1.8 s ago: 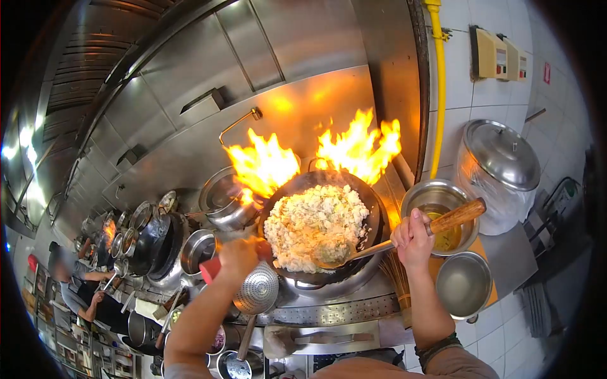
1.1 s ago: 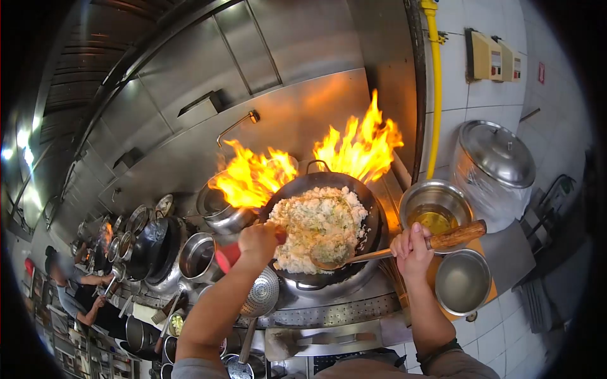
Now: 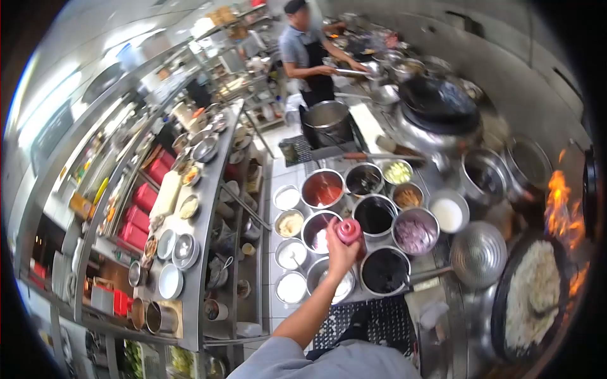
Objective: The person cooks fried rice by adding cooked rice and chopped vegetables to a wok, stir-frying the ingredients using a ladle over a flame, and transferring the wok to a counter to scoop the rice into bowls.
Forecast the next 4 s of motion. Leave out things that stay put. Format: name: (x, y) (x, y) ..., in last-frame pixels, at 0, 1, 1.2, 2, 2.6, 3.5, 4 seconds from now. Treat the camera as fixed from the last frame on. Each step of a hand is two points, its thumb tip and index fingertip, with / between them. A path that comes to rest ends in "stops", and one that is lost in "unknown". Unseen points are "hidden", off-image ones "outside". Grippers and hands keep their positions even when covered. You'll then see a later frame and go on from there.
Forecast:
black wok with fried rice: (534, 294) (532, 306) (530, 311) (530, 301) (525, 303) (528, 296) (529, 298)
left hand: (359, 239)/(335, 218) (483, 357)/(485, 351) (496, 350)/(499, 342) (507, 306)/(510, 297) (504, 363)/(504, 353) (507, 339)/(504, 337) (505, 358)/(504, 353)

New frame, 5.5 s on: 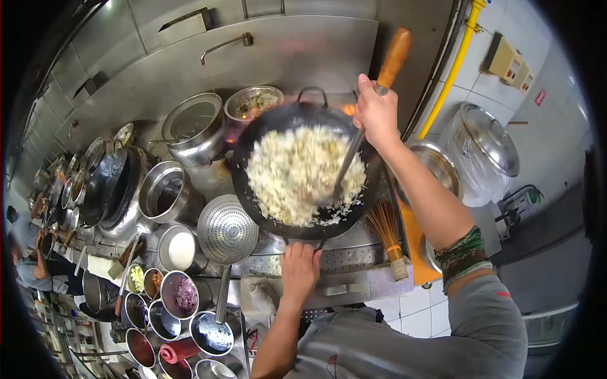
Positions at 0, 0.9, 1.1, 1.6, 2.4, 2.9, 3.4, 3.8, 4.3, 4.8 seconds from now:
long metal ladle with wooden handle: (363, 128) (335, 108) (343, 103) (359, 143) (344, 113) (371, 109) (371, 141) (378, 106) (306, 113) (293, 114)
black wok with fried rice: (305, 171) (308, 160) (313, 172) (302, 181) (302, 160) (310, 175) (299, 190) (300, 165) stops
left hand: (323, 253)/(316, 252) (314, 232)/(309, 219) (327, 245)/(320, 242) (319, 254)/(312, 252) (314, 341)/(316, 339) (327, 243)/(319, 240) (317, 264)/(310, 260) (283, 360)/(275, 350) (294, 366)/(285, 363) (290, 343)/(267, 329)
right hand: (364, 76)/(369, 95) (337, 58)/(343, 74) (334, 54)/(343, 66) (365, 91)/(370, 114) (332, 71)/(341, 86) (366, 59)/(373, 73) (385, 90)/(383, 112) (381, 54)/(388, 81) (291, 66)/(299, 81) (268, 72)/(281, 88)

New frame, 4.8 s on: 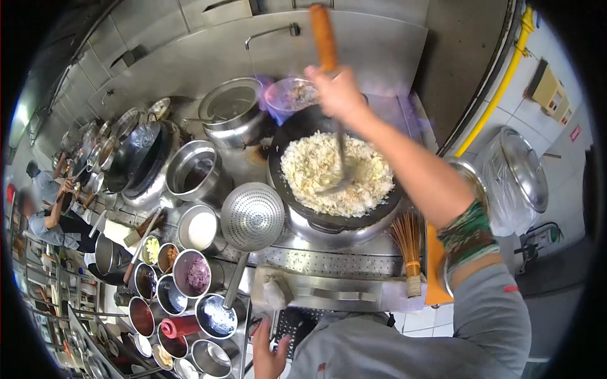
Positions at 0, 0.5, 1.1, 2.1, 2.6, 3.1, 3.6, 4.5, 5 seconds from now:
long metal ladle with wooden handle: (337, 114) (405, 132) (433, 120) (406, 142) (410, 112) (395, 126) (399, 147) (388, 214) (388, 214)
black wok with fried rice: (339, 169) (338, 193) (333, 164) (339, 186) (338, 162) (344, 169) (336, 187) (340, 167) (340, 167)
left hand: (291, 341)/(272, 324) (352, 255)/(346, 250) (343, 236)/(339, 232) (338, 275)/(331, 272) (346, 235)/(339, 233) (346, 245)/(339, 237) (337, 279)/(329, 276) (378, 334)/(386, 322) (380, 339)/(382, 333)
right hand: (315, 66)/(327, 85) (400, 64)/(407, 81) (442, 54)/(445, 81) (414, 88)/(417, 110) (414, 63)/(414, 81) (401, 77)/(403, 89) (413, 92)/(414, 111) (396, 294)/(389, 269) (352, 62)/(344, 70)

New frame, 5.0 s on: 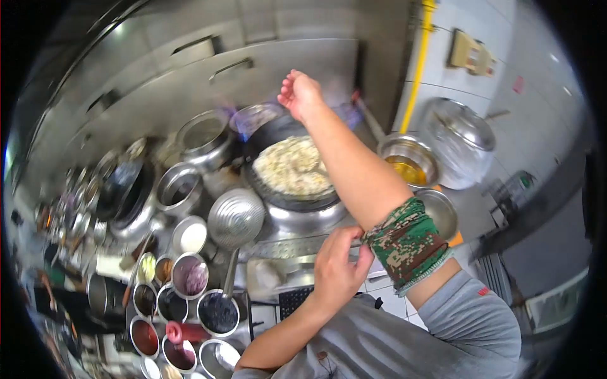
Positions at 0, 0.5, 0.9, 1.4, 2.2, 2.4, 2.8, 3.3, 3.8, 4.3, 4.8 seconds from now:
long metal ladle with wooden handle: (305, 165) (305, 165) (305, 165) (305, 165) (353, 186) (343, 130) (325, 126) (351, 127) (331, 110) (344, 113) (357, 109)
black wok with fried rice: (296, 163) (296, 163) (296, 163) (296, 163) (296, 163) (296, 163) (302, 162) (304, 177) (299, 159) (302, 172) (295, 162)
left hand: (362, 244)/(358, 231) (345, 228)/(341, 222) (377, 213)/(368, 222) (384, 343)/(378, 345) (362, 297)/(352, 279) (316, 217)/(303, 200) (316, 208)/(309, 207) (325, 237)/(318, 236) (313, 209)/(308, 203) (321, 211)/(314, 211) (312, 210)/(306, 210)
right hand: (291, 72)/(287, 77) (190, 185)/(195, 182) (202, 232)/(198, 226) (230, 320)/(229, 315) (371, 220)/(377, 201) (352, 99)/(355, 114) (329, 66)/(335, 74) (352, 67)/(359, 78) (326, 61)/(334, 69) (331, 47)/(342, 54) (348, 44)/(360, 59)

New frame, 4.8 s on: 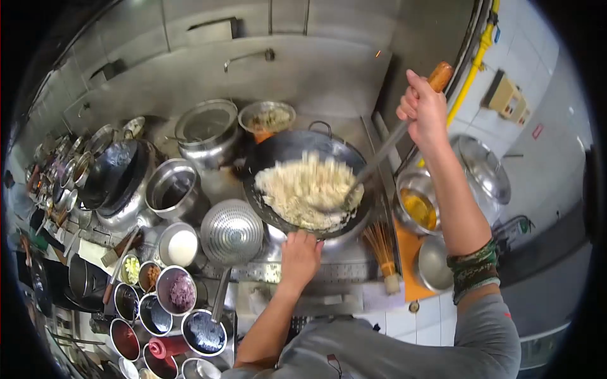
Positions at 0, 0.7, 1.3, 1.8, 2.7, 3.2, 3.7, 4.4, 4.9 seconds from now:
long metal ladle with wooden handle: (392, 142) (368, 148) (386, 148) (392, 137) (399, 121) (401, 144) (386, 122) (384, 149) (347, 135)
black wok with fried rice: (308, 185) (311, 180) (306, 184) (307, 169) (298, 194) (313, 180) (318, 172) (314, 195) (314, 176)
left hand: (321, 248)/(314, 246) (318, 248)/(312, 239) (321, 248)/(315, 248) (334, 224)/(325, 214) (332, 246)/(325, 246) (330, 240)/(322, 238) (329, 242)/(322, 233) (325, 268)/(318, 266) (323, 243)/(317, 235)
right hand: (414, 73)/(423, 95) (382, 92)/(388, 102) (417, 92)/(419, 103) (311, 109)/(309, 107) (398, 68)/(391, 63) (423, 76)/(431, 96) (392, 63)/(404, 80) (412, 94)/(416, 109) (365, 84)/(375, 97)

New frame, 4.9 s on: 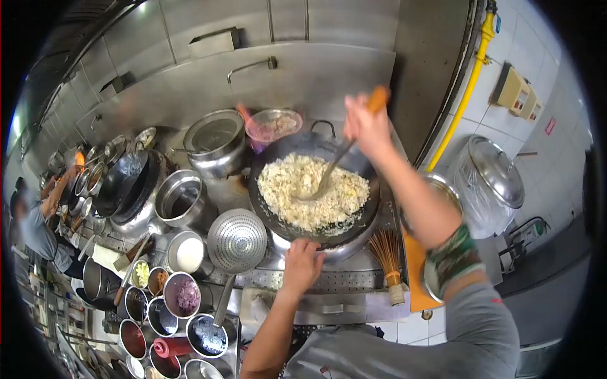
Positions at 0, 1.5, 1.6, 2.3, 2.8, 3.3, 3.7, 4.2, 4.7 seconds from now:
long metal ladle with wooden handle: (345, 147) (366, 128) (379, 145) (377, 169) (360, 128) (372, 154) (372, 161) (359, 133) (353, 135)
black wok with fried rice: (314, 189) (313, 186) (313, 186) (311, 201) (313, 190) (316, 208) (313, 192) stops
left hand: (323, 256)/(317, 248) (319, 260)/(312, 248) (321, 258)/(312, 245) (320, 268)/(314, 266) (319, 256)/(315, 246) (329, 266)/(321, 264) (319, 260)/(314, 253) (322, 249)/(315, 251) (310, 278)/(304, 283)
right hand: (357, 93)/(369, 106) (372, 73)/(382, 84) (383, 81)/(394, 93) (404, 106)/(412, 122) (365, 75)/(375, 85) (376, 77)/(384, 90) (390, 91)/(400, 106) (362, 73)/(374, 86) (354, 76)/(365, 87)

